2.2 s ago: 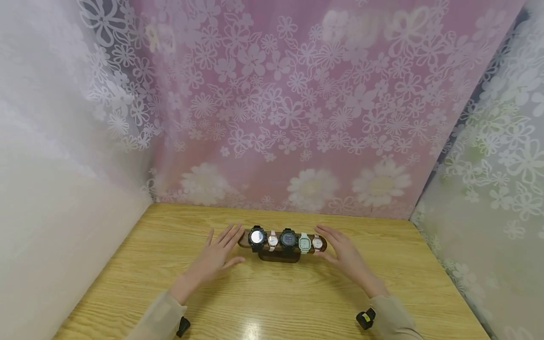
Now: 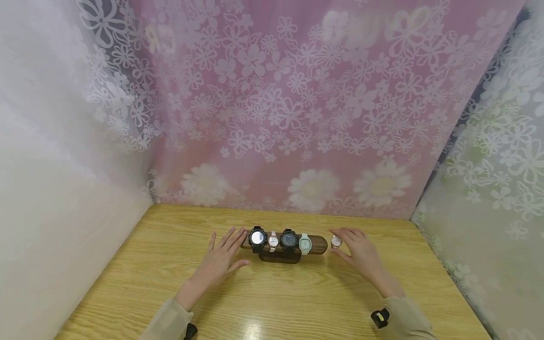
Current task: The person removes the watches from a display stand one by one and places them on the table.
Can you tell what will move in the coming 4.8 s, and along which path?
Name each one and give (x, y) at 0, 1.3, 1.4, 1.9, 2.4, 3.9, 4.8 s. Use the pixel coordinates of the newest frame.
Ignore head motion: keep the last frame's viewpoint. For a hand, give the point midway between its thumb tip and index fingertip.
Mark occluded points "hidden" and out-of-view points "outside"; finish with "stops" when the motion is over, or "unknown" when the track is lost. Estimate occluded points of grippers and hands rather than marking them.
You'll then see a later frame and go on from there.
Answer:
small pink watch with pink dial: (337, 242) (363, 248) (362, 249) (356, 254) (356, 253) (365, 256) (365, 256)
right hand: (334, 239) (364, 247) (362, 249) (357, 254) (358, 249) (315, 240) (305, 243)

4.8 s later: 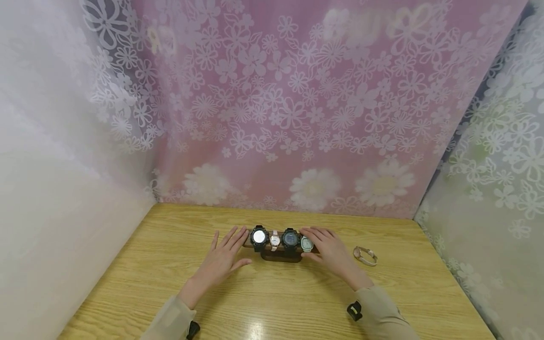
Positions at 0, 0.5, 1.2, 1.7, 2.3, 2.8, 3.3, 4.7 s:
mint green digital watch: (307, 244) (312, 245) (323, 246) (335, 245) (351, 244) (377, 243) (393, 247) (391, 256)
right hand: (306, 242) (311, 243) (322, 243) (334, 243) (349, 240) (374, 241) (392, 245) (391, 256)

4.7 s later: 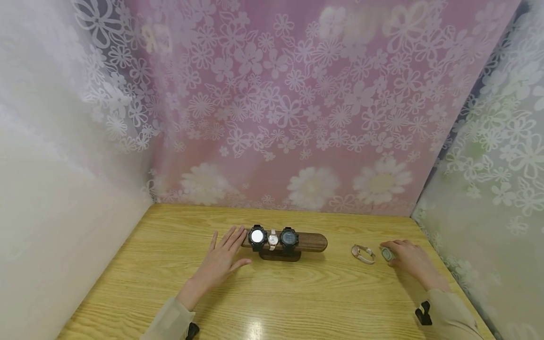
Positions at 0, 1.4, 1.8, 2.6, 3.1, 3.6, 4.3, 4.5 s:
chunky black digital watch: (289, 238) (289, 238) (289, 238) (289, 239) (290, 238) (297, 239) (307, 239) (309, 240)
right hand: (389, 254) (345, 238) (320, 236) (293, 238) (292, 238) (299, 239) (309, 239) (311, 239)

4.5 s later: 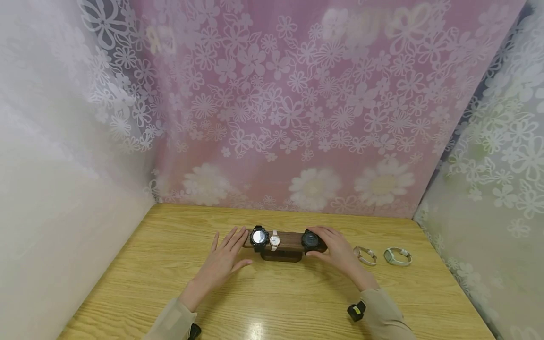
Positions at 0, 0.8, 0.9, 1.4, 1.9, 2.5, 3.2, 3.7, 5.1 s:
chunky black digital watch: (310, 241) (323, 242) (326, 242) (339, 242) (352, 241) (387, 240) (420, 247) (428, 250) (424, 257)
right hand: (313, 241) (325, 241) (327, 241) (340, 241) (353, 240) (388, 241) (420, 247) (428, 249) (424, 254)

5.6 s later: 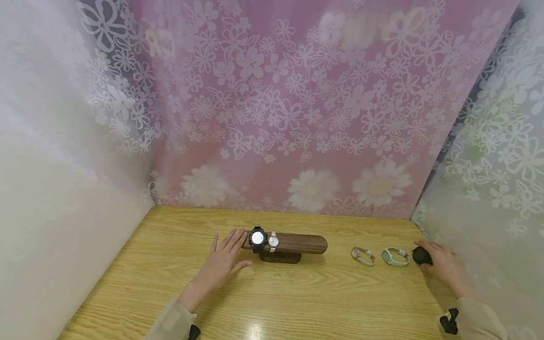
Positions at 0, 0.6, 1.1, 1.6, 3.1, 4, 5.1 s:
chunky black watch with shiny face: (258, 239) (258, 239) (258, 239) (258, 239) (258, 238) (256, 239) (218, 236)
right hand: (423, 253) (405, 236) (369, 234) (338, 239) unknown

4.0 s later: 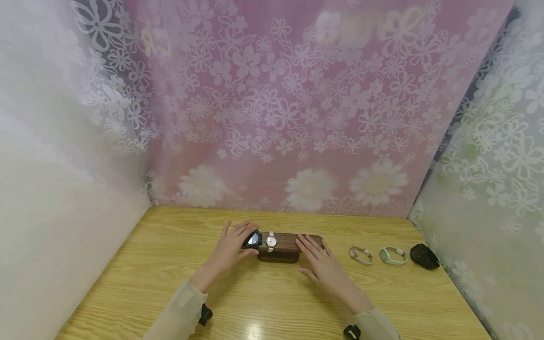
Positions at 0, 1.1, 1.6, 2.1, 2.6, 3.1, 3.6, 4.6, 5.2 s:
chunky black watch with shiny face: (253, 239) (215, 236) (201, 242) (202, 248) stops
left hand: (264, 238) (226, 235) (211, 241) (209, 249) (211, 249) (216, 244) (224, 234) (280, 239) (280, 241)

